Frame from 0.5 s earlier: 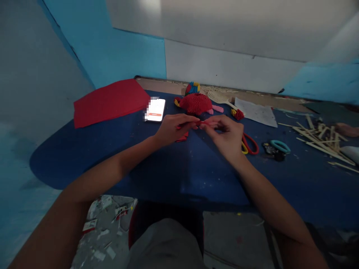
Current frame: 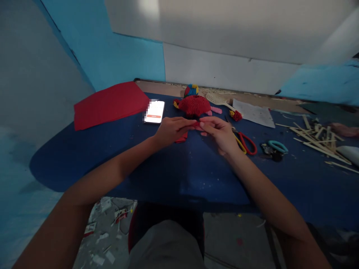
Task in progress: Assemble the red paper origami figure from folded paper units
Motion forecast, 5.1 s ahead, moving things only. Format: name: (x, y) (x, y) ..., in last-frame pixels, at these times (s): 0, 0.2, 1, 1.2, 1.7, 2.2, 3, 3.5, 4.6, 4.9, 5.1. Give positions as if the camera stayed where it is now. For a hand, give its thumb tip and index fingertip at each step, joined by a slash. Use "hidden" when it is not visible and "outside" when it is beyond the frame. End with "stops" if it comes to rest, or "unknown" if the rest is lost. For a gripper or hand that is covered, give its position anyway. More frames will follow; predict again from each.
small folded red paper unit: (199, 123) (198, 124) (199, 127) (199, 127) (200, 127) (197, 129) (197, 130) (206, 128) (191, 136) (192, 133) (192, 131)
left hand: (194, 128)/(199, 123) (194, 129)/(199, 124) (196, 132)/(200, 127) (196, 133)/(200, 127) (196, 131)/(199, 126) (195, 132)/(199, 127) (196, 132)/(198, 128) (193, 123)/(194, 120) (191, 137)/(191, 135) (193, 134)/(192, 134) (194, 133)/(191, 133)
right hand: (198, 124)/(200, 121) (198, 123)/(200, 122) (200, 124)/(199, 125) (198, 126)/(199, 128) (200, 122)/(201, 126) (196, 125)/(198, 130) (195, 126)/(199, 131) (205, 126)/(206, 127) (190, 140)/(189, 137) (191, 135)/(191, 135) (192, 133)/(193, 135)

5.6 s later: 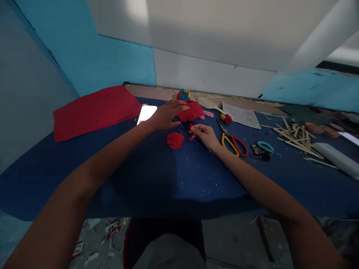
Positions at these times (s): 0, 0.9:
small folded red paper unit: (191, 130) (197, 123)
left hand: (181, 124)/(188, 110) (190, 120)/(198, 105)
right hand: (190, 127)/(190, 129) (196, 123)/(196, 125)

